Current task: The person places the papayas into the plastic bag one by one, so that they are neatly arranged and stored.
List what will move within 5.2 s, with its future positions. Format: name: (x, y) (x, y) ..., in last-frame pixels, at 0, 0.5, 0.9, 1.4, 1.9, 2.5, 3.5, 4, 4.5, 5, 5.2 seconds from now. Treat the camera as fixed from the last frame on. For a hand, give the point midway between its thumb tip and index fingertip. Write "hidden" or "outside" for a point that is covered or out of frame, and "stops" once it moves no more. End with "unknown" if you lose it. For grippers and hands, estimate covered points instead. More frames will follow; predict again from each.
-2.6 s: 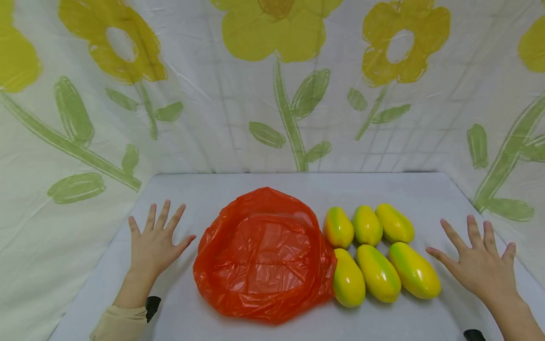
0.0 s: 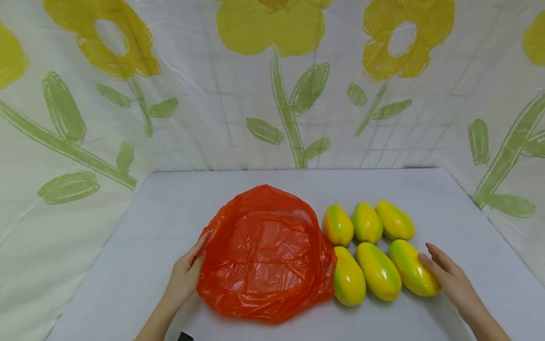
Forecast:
yellow-green papaya: (415, 268) (413, 268) (415, 269) hidden hidden (367, 242) (276, 236) (255, 232) (251, 234) (248, 230) (245, 232)
right hand: (421, 246) (409, 250) (410, 251) unknown

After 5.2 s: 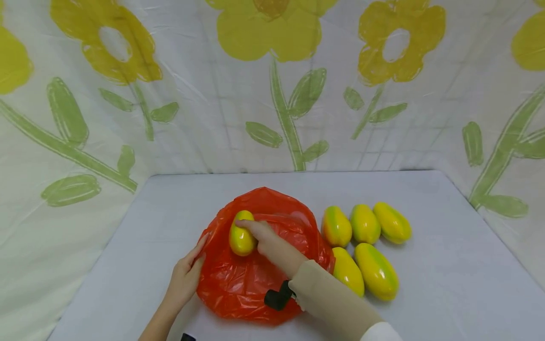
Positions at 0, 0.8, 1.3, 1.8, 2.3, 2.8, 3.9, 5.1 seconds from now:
right hand: (240, 223) (231, 224) (237, 220) (248, 214) (257, 221) (270, 232) (321, 240) (371, 240)

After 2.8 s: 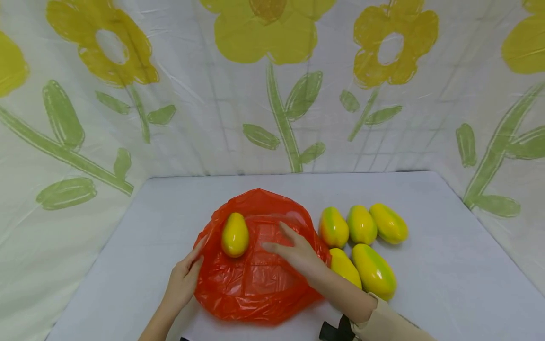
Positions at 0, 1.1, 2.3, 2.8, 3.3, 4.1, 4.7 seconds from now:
right hand: (268, 233) (318, 241) (368, 241) (367, 247) unknown

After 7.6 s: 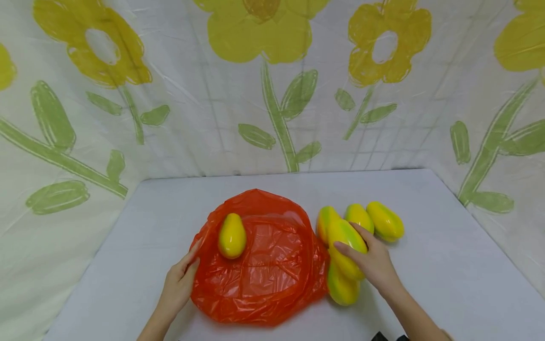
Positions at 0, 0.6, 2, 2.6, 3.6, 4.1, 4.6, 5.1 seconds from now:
yellow-green papaya: (348, 250) (319, 241) (267, 224) (262, 228) (255, 231) stops
right hand: (340, 232) (311, 222) (261, 212) (261, 217) (254, 216) (254, 218) (260, 216) (261, 217)

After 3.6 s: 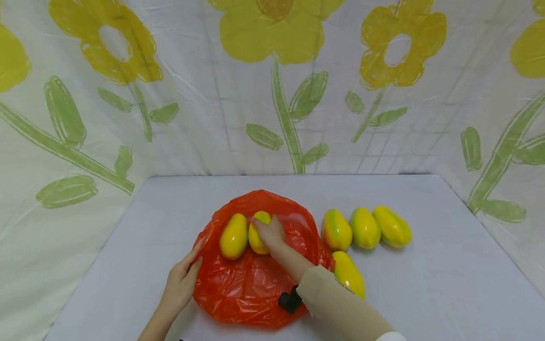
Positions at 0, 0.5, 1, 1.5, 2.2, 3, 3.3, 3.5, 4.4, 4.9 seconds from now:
yellow-green papaya: (348, 274) (348, 274) (348, 274) (348, 274) (348, 274) (348, 274) (348, 274) (348, 274) (354, 285) (354, 284)
right hand: (260, 217) (260, 218) (266, 216) (268, 218) (294, 225) (327, 241) (342, 246) (344, 250) (340, 261) (339, 263)

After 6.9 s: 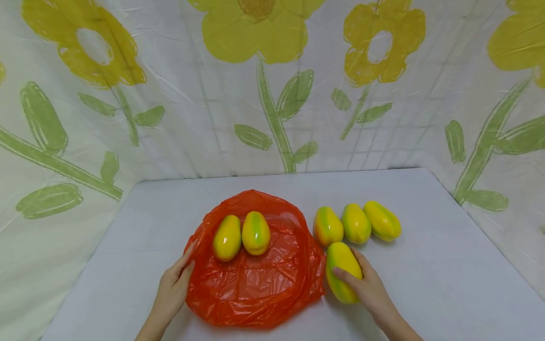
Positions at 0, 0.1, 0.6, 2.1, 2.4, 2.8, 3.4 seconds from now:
yellow-green papaya: (344, 273) (345, 272) (345, 268) (324, 253) (319, 251) (300, 249) (284, 238)
right hand: (339, 256) (340, 255) (340, 251) (320, 237) (315, 235) (297, 233) (277, 224)

